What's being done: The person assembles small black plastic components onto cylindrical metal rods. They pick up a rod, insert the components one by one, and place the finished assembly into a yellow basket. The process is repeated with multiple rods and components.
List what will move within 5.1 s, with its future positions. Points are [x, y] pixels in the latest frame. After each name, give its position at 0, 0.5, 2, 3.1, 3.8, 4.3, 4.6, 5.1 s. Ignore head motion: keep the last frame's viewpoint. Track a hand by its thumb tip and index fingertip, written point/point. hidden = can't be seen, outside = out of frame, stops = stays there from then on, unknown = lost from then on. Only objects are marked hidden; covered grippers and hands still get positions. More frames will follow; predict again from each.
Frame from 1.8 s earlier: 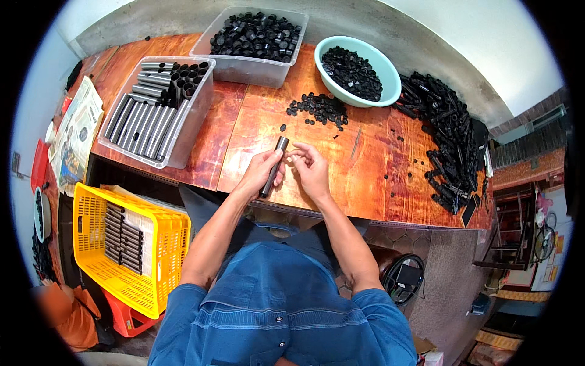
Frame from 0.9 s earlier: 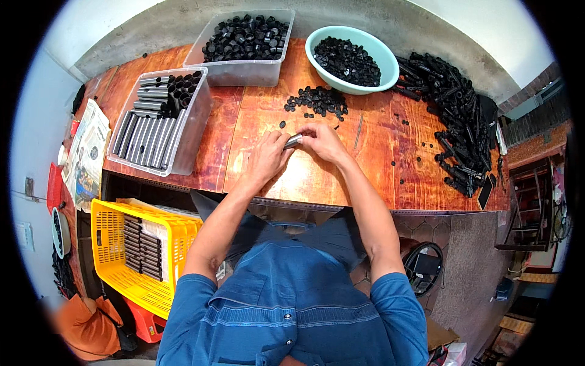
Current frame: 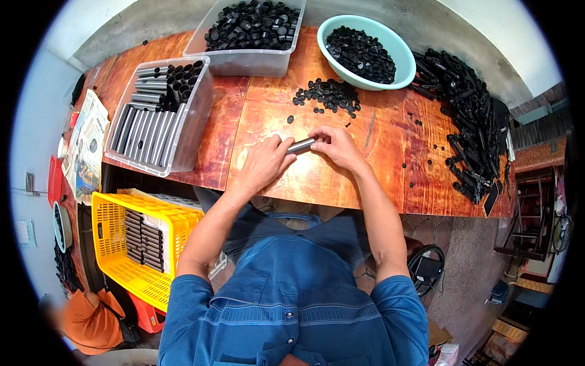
metal tube with black fittings: [296, 147] [295, 154] [298, 156] [300, 157] [269, 157] [256, 164] [249, 184] [137, 232]
left hand: [291, 159]/[293, 140] [297, 163]/[294, 147] [304, 164]/[299, 138] [307, 165]/[306, 134] [259, 138]/[281, 138] [247, 146]/[266, 146] [257, 175]/[262, 170] [137, 228]/[137, 229]
right hand: [313, 147]/[310, 140] [297, 116]/[308, 112] [297, 121]/[305, 119] [308, 121]/[312, 115] [324, 134]/[326, 135] [326, 134]/[329, 136] [330, 133]/[333, 133] [338, 128]/[343, 129]

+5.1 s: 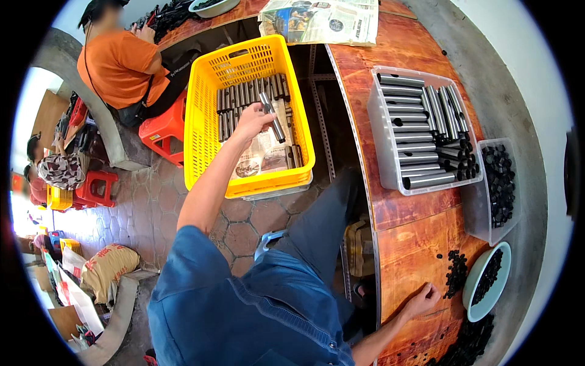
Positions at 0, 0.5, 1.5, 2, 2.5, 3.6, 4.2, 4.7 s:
metal tube with black fittings: [271, 116] [278, 165] [280, 158] hidden hidden hidden hidden hidden
metal tube with side hole: [400, 81] [400, 81] [400, 81] [400, 81] [395, 74] [438, 245] [439, 261] [424, 269]
left hand: [274, 114]/[270, 111] [282, 165]/[275, 163] [279, 139]/[272, 138] [406, 98]/[408, 90] [387, 75]/[388, 64] [444, 237]/[446, 247] [437, 256]/[443, 256] [431, 270]/[430, 271]
right hand: [430, 284]/[429, 287] [430, 290]/[427, 294] [424, 285]/[424, 288] [420, 282]/[420, 284] [421, 278]/[421, 281] [420, 277]/[420, 280] [435, 282]/[437, 274] [437, 288]/[440, 282]

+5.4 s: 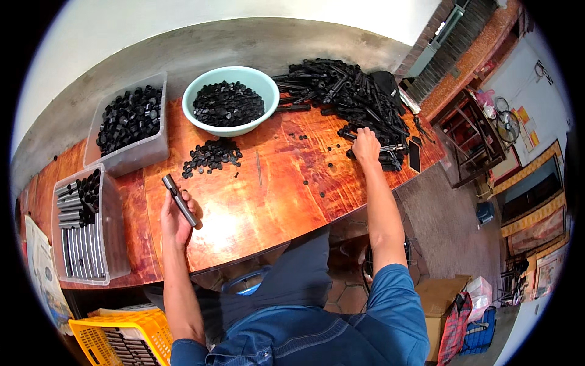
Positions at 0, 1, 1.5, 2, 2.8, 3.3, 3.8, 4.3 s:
metal tube with side hole: [180, 201] [189, 202] [186, 202] [188, 196] [173, 196] [172, 194] stops
long black plastic insert: [366, 144] [196, 208] [200, 203] [201, 199] [211, 226] stops
left hand: [169, 191]/[181, 186] [177, 189]/[185, 186] [181, 191]/[182, 184] [172, 190]/[181, 177] [152, 193]/[161, 185] [151, 193]/[160, 184] [151, 192]/[159, 184] [148, 193]/[156, 182]
right hand: [359, 139]/[361, 132] [215, 218]/[199, 214] [215, 213]/[210, 207] [211, 214]/[211, 210] [220, 237]/[219, 227] [218, 235]/[218, 226] [215, 234]/[215, 225] [212, 234]/[212, 225]

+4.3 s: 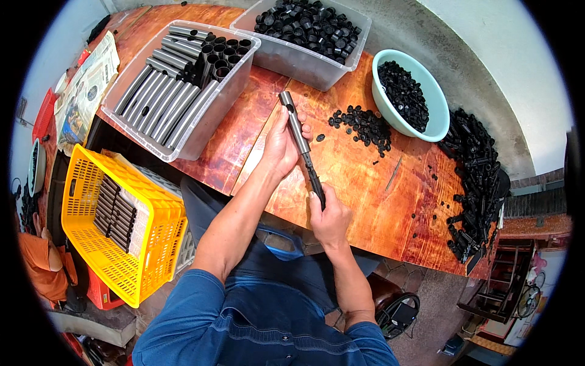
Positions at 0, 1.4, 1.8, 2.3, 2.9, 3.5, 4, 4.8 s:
metal tube with side hole: [294, 123] [296, 122] [325, 121] [342, 137] [361, 138] stops
left hand: [282, 106]/[297, 103] [286, 106]/[302, 104] [320, 127]/[335, 126] [333, 142]/[340, 147] [339, 160]/[342, 160] [336, 159]/[343, 158] [333, 157]/[343, 156] [332, 158]/[337, 161]
right hand: [314, 194]/[320, 185] [307, 182]/[314, 175] [322, 174]/[327, 172] [353, 132]/[344, 129] [370, 134]/[363, 127] [370, 133]/[363, 125] [368, 132]/[362, 126] [364, 133]/[358, 126]

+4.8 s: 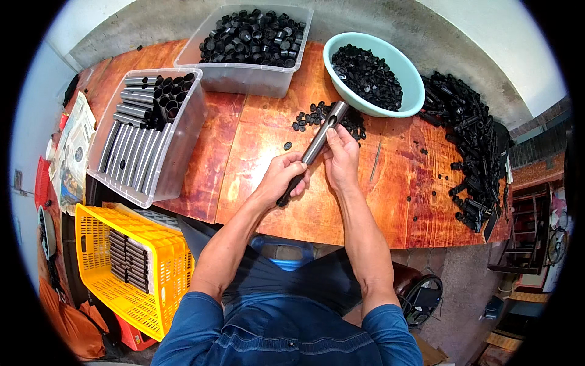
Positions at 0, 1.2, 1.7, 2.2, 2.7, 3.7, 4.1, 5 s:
metal tube with side hole: [324, 134] [252, 157] [253, 171] [272, 179] [242, 179] [250, 181] [276, 182] [266, 181]
long black plastic insert: [291, 186] [287, 209] [294, 218] [304, 229] [287, 220] [283, 217] [300, 221] [297, 216]
left hand: [303, 162]/[311, 164] [218, 127]/[246, 128] [220, 147]/[246, 146] [231, 154]/[256, 152] [213, 160]/[239, 153] [217, 160]/[241, 152] [256, 160]/[266, 151] [248, 159]/[260, 152]
right hand: [330, 128]/[323, 122] [299, 224]/[294, 206] [356, 225]/[343, 183] [363, 222]/[352, 183] [357, 230]/[350, 184] [347, 230]/[343, 198] [299, 228]/[296, 214] [298, 224]/[301, 213]

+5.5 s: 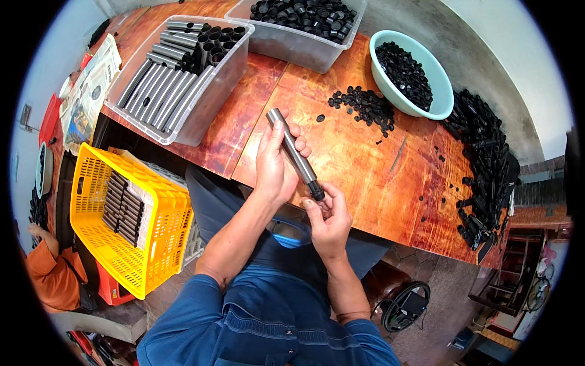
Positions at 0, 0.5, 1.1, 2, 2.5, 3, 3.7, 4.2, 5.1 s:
metal tube with side hole: [292, 146] [292, 148] [295, 153] [322, 172] [322, 175] [307, 158] [302, 154] [301, 154] [317, 174]
long black plastic insert: [315, 190] [321, 190] [312, 202] [329, 216] [330, 220] [323, 203] [324, 198] [325, 197] [331, 220]
left hand: [277, 122]/[287, 112] [275, 123]/[284, 112] [280, 123]/[295, 120] [310, 138]/[327, 140] [309, 142]/[327, 144] [282, 123]/[308, 121] [267, 122]/[296, 119] [267, 123]/[295, 121] [289, 136]/[321, 137]
right hand: [310, 199]/[320, 184] [314, 197]/[328, 182] [356, 189]/[342, 170] [380, 184]/[352, 163] [382, 197]/[360, 169] [351, 190]/[340, 179] [318, 200]/[332, 195] [317, 201]/[332, 196] [380, 186]/[355, 167]

